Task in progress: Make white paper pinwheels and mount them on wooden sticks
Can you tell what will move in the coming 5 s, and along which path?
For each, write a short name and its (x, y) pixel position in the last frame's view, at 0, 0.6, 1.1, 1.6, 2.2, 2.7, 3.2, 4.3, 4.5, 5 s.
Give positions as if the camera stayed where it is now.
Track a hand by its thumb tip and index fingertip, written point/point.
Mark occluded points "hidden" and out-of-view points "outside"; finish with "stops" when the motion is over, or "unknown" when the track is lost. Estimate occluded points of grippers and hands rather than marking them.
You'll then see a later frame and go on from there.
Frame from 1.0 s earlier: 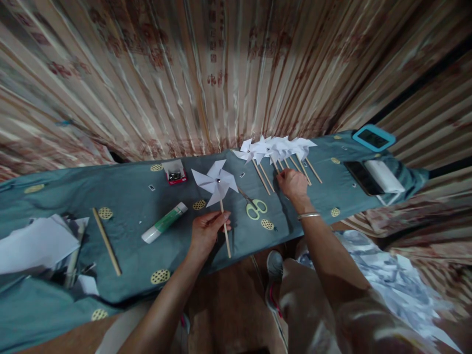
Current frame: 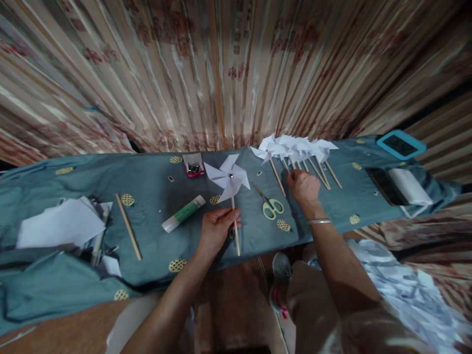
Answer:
white paper pinwheel on a wooden stick: (231, 185) (231, 185) (230, 185) (230, 185) (231, 185) (232, 185) (232, 184) (268, 147) (270, 149) (274, 153)
right hand: (292, 176)/(292, 178) (278, 181)/(281, 184) (283, 178)/(284, 180) (283, 177)/(286, 180) (295, 175)/(294, 177) (293, 175)/(295, 178) (277, 184)/(276, 188) (276, 185)/(277, 188) (278, 182)/(279, 184) (279, 181)/(282, 185)

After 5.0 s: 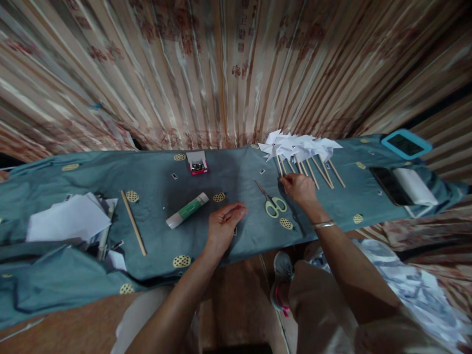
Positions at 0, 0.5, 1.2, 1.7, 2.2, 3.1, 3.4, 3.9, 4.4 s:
square sheet of white paper: hidden hidden (56, 228) (56, 228) (56, 228) (63, 220) stops
left hand: (247, 209)/(245, 206) (247, 210)/(245, 206) (243, 222)/(242, 221) outside unknown
right hand: (282, 179)/(284, 183) (282, 179)/(285, 182) (251, 210)/(249, 210) (236, 225)/(235, 214) stops

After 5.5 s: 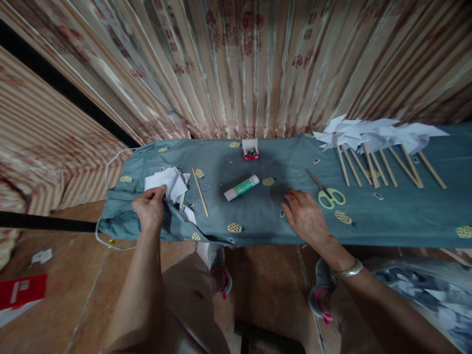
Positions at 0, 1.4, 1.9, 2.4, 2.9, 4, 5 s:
square sheet of white paper: (162, 182) (293, 189) (292, 212) (285, 210) (291, 213) (292, 211) (279, 206)
left hand: (165, 187)/(164, 191) (281, 194)/(277, 188) (284, 230)/(291, 228) (283, 232)/(288, 230) (281, 231)/(286, 230) (282, 232)/(286, 231) (283, 237)/(295, 225)
right hand: (283, 204)/(282, 197) (306, 191)/(305, 190) (317, 206)/(300, 200) (283, 207)/(268, 195) (310, 208)/(293, 198) (306, 218)/(304, 220) (287, 202)/(285, 204)

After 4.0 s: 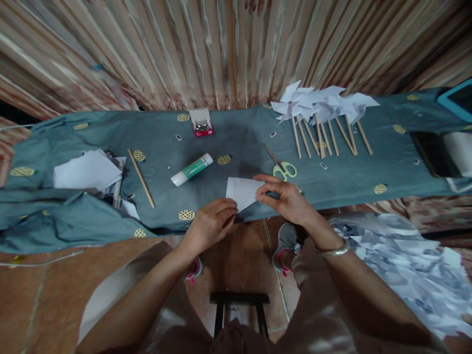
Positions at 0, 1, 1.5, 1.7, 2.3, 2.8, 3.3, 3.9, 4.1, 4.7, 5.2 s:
square sheet of white paper: (243, 192) (231, 188) (230, 187) (230, 187) (230, 186) (232, 186) (235, 185) (235, 187) (234, 187) (236, 187) (240, 187)
left hand: (234, 215)/(239, 213) (236, 220)/(247, 205) (232, 219)/(242, 201) (233, 219)/(243, 202) (232, 219)/(242, 201) (231, 218)/(241, 201) (233, 219)/(240, 200) (222, 222)/(228, 205) (219, 223)/(223, 210) (215, 207)/(216, 187) (232, 198)/(243, 180)
right hand: (257, 197)/(256, 199) (240, 182)/(239, 185) (238, 178)/(237, 181) (237, 178)/(236, 181) (237, 177)/(236, 180) (237, 177)/(235, 172) (238, 186)/(247, 167) (257, 188)/(254, 173) (260, 188)/(254, 175) (249, 190)/(248, 179) (249, 197)/(244, 195)

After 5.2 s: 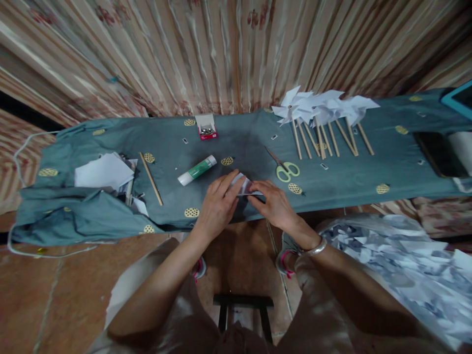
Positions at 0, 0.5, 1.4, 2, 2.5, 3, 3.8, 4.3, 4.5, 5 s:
left hand: (234, 196)/(245, 179) (244, 196)/(248, 191) (230, 195)/(236, 194) (238, 201)/(241, 200) (231, 203)/(234, 201) (226, 201)/(227, 186) (241, 219)/(248, 199) (240, 220)/(248, 202) stops
right hand: (251, 196)/(247, 194) (255, 195)/(250, 189) (267, 195)/(253, 190) (262, 197)/(250, 193) (256, 194)/(254, 198) (253, 189)/(251, 193) (254, 189)/(251, 185) (253, 188)/(250, 184) (253, 188)/(250, 184) (248, 191)/(250, 177)

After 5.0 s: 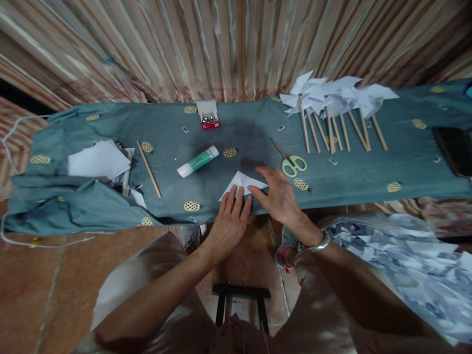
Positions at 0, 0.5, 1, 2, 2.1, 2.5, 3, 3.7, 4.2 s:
square sheet of white paper: (241, 184) (241, 184) (243, 185) (244, 186) (241, 186) (248, 175) (250, 183) (239, 173) (238, 168)
left hand: (244, 216)/(250, 198) (242, 216)/(250, 198) (232, 219)/(238, 195) (215, 199)/(218, 185) (219, 191)/(220, 181) (239, 180)/(238, 183) (249, 184)/(242, 191) (237, 176)/(232, 182) (235, 172)/(231, 181)
right hand: (251, 185)/(253, 170) (252, 186)/(256, 167) (266, 184)/(268, 167) (260, 188)/(257, 179) (260, 189)/(257, 186) (270, 183)/(265, 183) (282, 172)/(276, 163) (290, 166)/(288, 160) (287, 163)/(287, 157)

